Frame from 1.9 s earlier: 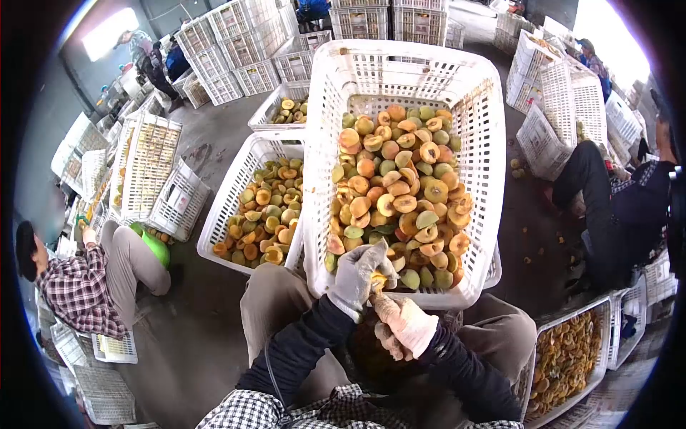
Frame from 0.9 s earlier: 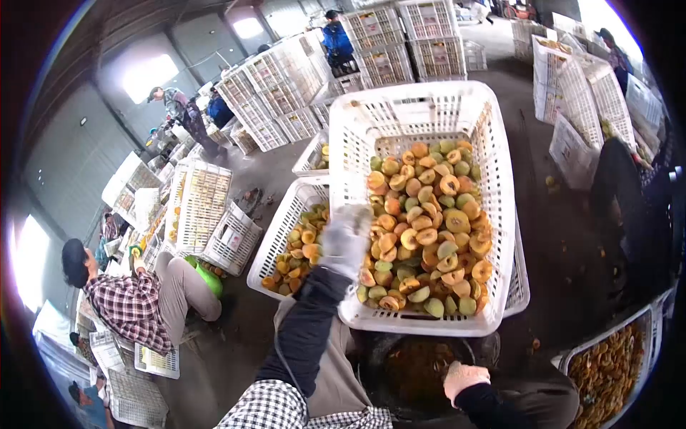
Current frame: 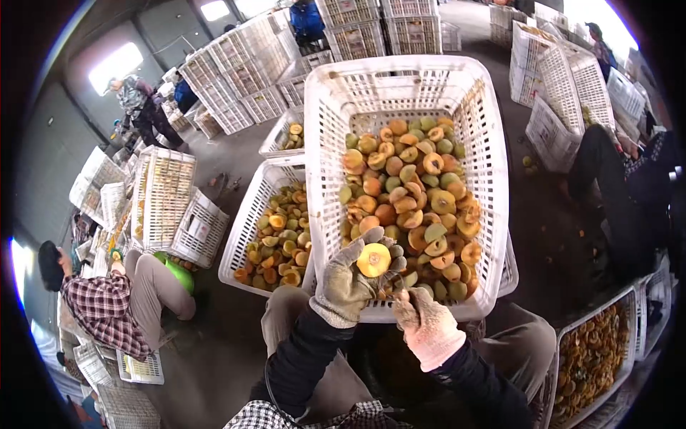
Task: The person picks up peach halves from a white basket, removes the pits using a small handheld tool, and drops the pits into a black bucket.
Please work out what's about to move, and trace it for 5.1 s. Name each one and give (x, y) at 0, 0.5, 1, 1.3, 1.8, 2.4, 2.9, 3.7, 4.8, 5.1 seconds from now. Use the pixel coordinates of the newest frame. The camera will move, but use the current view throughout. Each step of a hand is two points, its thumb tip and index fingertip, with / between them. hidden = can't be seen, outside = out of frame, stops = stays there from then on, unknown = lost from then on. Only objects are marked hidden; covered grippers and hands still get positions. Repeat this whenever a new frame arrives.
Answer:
small metal pitting tool with wooden handle: (400, 294) (383, 289) (374, 298) (379, 299) (378, 323) hidden hidden (351, 287) (352, 295) (346, 291)
yellow peach half: (373, 260) (369, 272) (368, 279) (374, 283) (373, 297) hidden hidden hidden hidden hidden
yellow peach half: hidden hidden hidden hidden hidden hidden (356, 232) (328, 268) (338, 278) (339, 278)
left hand: (355, 240)/(379, 233) (354, 241)/(376, 255) (352, 247)/(369, 265) (362, 249)/(377, 269) (369, 259)/(373, 276) (382, 220)/(368, 211) (350, 215)/(354, 214) (311, 239)/(336, 248) (320, 243)/(343, 262) (323, 248)/(345, 269)
right hand: (399, 305)/(404, 301) (385, 310)/(386, 291) (381, 319)/(381, 299) (380, 299)/(375, 326) (393, 322)/(383, 343) (427, 359)/(438, 359) (401, 343)/(412, 336) (347, 299)/(359, 297) (350, 294)/(361, 306) (351, 292)/(354, 315)

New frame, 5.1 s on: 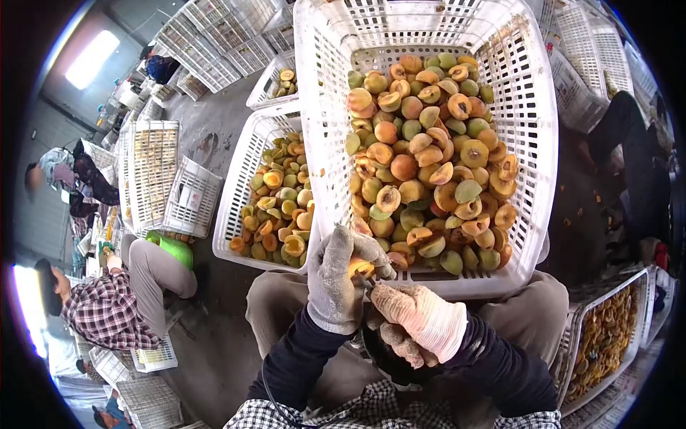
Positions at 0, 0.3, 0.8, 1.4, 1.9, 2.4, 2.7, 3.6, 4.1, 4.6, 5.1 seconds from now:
small metal pitting tool with wooden handle: (370, 284) (371, 291) (412, 342) (471, 311) (460, 291) (431, 274) (410, 270) (413, 283) (406, 285) (418, 307) (445, 330)
yellow peach half: (360, 268) (370, 273) (307, 261) hidden hidden hidden hidden hidden hidden hidden hidden
yellow peach half: hidden hidden hidden hidden (428, 238) (401, 252) (397, 262) (411, 265) (415, 270) (420, 292) (301, 222)
left hand: (334, 229)/(366, 254) (350, 229)/(379, 259) (291, 224)/(305, 234) (452, 206)/(440, 186) (443, 258)/(432, 208) (375, 232)/(408, 217) (369, 230)/(406, 229) (388, 236)/(414, 238) (422, 234)/(424, 250) (434, 251)/(430, 279) (331, 206)/(308, 196)
right hand: (377, 287)/(381, 313) (372, 294)/(372, 330) (417, 369)/(408, 348) (473, 325)/(477, 322) (459, 303)/(466, 298) (434, 293)/(432, 283) (415, 300)/(413, 281) (415, 295)/(404, 303) (400, 296)/(400, 286) (429, 305)/(423, 343) (457, 343)/(457, 336)

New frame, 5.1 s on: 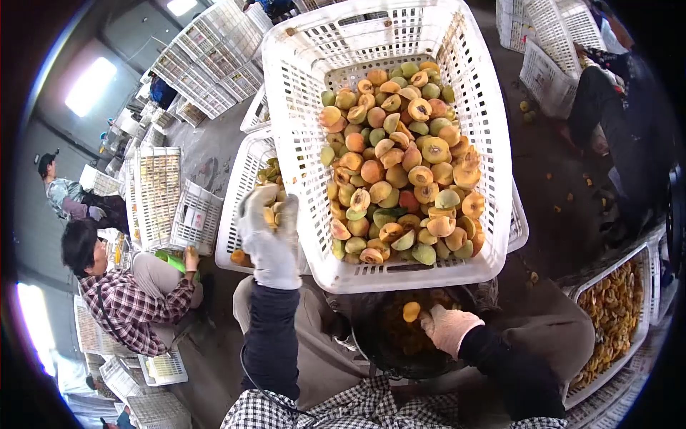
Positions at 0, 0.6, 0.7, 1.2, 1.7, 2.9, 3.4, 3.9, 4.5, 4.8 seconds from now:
small metal pitting tool with wooden handle: (424, 319) (424, 306) (415, 286) (383, 276) (369, 278) (446, 317) hidden hidden (346, 247) (341, 252)
yellow peach half: hidden (367, 246) (377, 250) (356, 251) (354, 267) hidden hidden hidden hidden hidden
left hand: (294, 202)/(276, 196) (367, 248)/(370, 232) (373, 252)/(382, 233) (330, 225)/(363, 230) (336, 230)/(361, 247) (334, 230)/(324, 219) unknown
right hand: (437, 330)/(437, 325) (425, 325)/(432, 312) (413, 309)/(420, 295) (383, 289)/(390, 281) (368, 296)/(379, 289) (452, 332)/(457, 329) unknown

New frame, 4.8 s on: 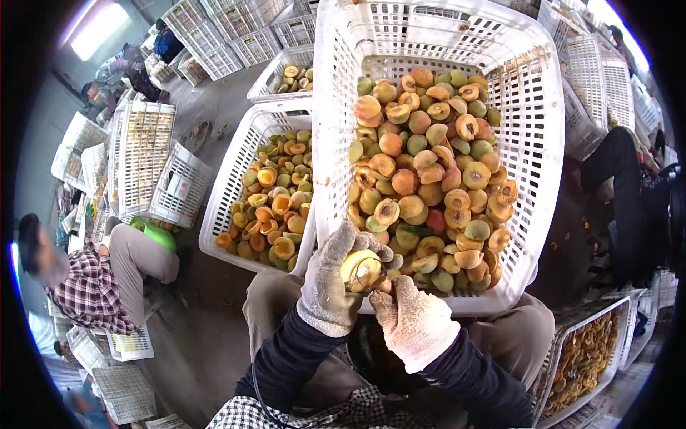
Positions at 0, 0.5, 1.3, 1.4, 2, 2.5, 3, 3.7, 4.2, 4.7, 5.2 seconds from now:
small metal pitting tool with wooden handle: (381, 283) (371, 291) (397, 322) (404, 330) (449, 355) (457, 337) (427, 320) (406, 317) (401, 317) (408, 328) (427, 345)
pale yellow peach half: (360, 270) (360, 277) (395, 299) (398, 300) hidden hidden hidden hidden hidden hidden hidden
yellow peach half: hidden hidden hidden hidden hidden (412, 239) (413, 295) (399, 303) (408, 310) (425, 319) (425, 321)
left hand: (343, 227)/(371, 242) (347, 235)/(369, 250) (400, 262)/(402, 287) (408, 265)/(407, 287) (377, 222)/(371, 213) (415, 230)/(410, 225) (407, 248)/(418, 272) (378, 262)/(398, 272) (406, 274)/(412, 272) (416, 281)/(430, 298) (431, 277)/(431, 308)
right hand: (381, 300)/(389, 295) (375, 296)/(371, 320) (405, 312)/(395, 351) (417, 308)/(403, 345) (451, 362)/(455, 356) (453, 349)/(451, 342) (420, 338)/(429, 326) (409, 330)/(393, 337) (405, 334)/(400, 319) (409, 347)/(398, 349) (441, 344)/(427, 377)

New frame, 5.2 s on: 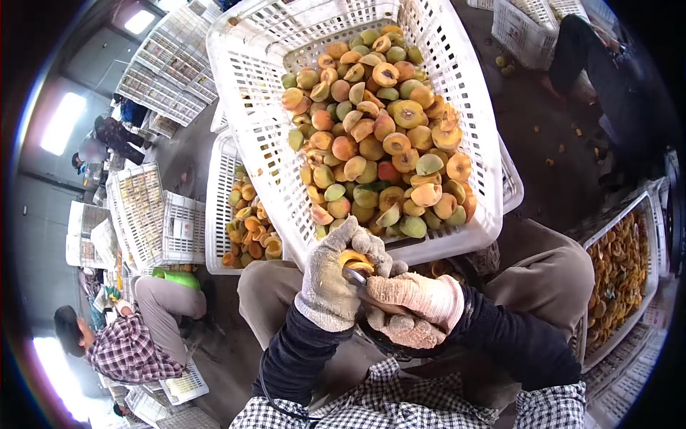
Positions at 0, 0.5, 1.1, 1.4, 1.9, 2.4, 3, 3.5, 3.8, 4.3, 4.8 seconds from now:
small metal pitting tool with wooden handle: (363, 287) (371, 336) (459, 298) (439, 291) (397, 275) (341, 252) (307, 260) (314, 265) (323, 268) (335, 271) (356, 276)
yellow peach half: (355, 263) (334, 302) hidden hidden hidden hidden hidden hidden hidden hidden hidden
greenish-yellow peach half: hidden hidden hidden (380, 221) (299, 222) (300, 237) (285, 252) (295, 253) (301, 254) (311, 256) (339, 262)
left hand: (346, 218)/(356, 248) (316, 256)/(322, 280) (396, 202)/(375, 214) (393, 226)/(384, 212) (273, 210)/(299, 199) (280, 211)/(306, 211) (267, 224)/(289, 228) (270, 217)/(287, 226) (282, 214)/(299, 225) (301, 221)/(320, 238) (332, 224)/(353, 247)
right hand: (375, 283)/(380, 324) (384, 338)/(390, 362) (461, 306)/(468, 305) (477, 309)/(481, 306) (481, 301)/(487, 296) (348, 265)/(351, 252) (306, 272)/(316, 259) (303, 276)/(305, 264) (339, 273)/(317, 240) (332, 280)/(337, 253) (355, 288)/(363, 260)

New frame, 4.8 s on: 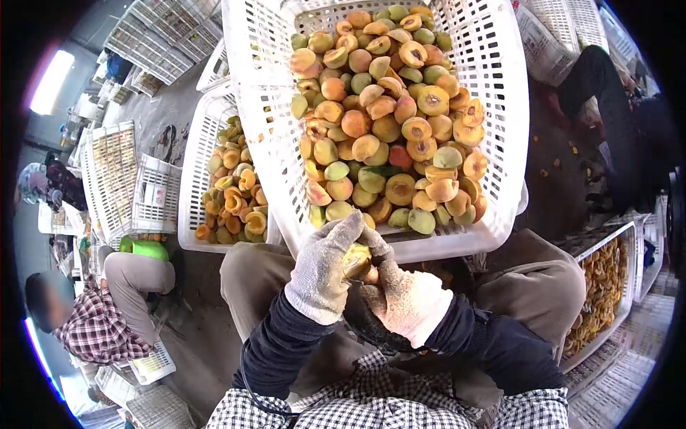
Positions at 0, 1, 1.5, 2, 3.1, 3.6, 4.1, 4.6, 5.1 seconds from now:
small metal pitting tool with wooden handle: (368, 273) (378, 270) (394, 280) (420, 320) (424, 272) (398, 261) (388, 269) (395, 277) (399, 306)
greenish-yellow peach half: (356, 260) (376, 255) (398, 263) hidden hidden hidden hidden hidden hidden
orange-yellow peach half: hidden hidden hidden hidden (425, 245) (381, 250) (378, 256) (403, 266) (377, 270)
left hand: (353, 214)/(373, 242) (366, 221)/(384, 238) (416, 229)/(415, 255) (223, 192)/(223, 187) (389, 213)/(421, 198) (351, 212)/(388, 216) (358, 209)/(376, 233) (393, 217)/(400, 242) (368, 222)/(373, 250)
right hand: (366, 287)/(375, 255) (373, 291)/(374, 295) (395, 284)/(400, 318) (419, 328)/(425, 330) (424, 295)/(433, 276) (407, 280)/(414, 271) (392, 282)/(390, 267) (410, 281)/(400, 309) (411, 304)/(412, 339)

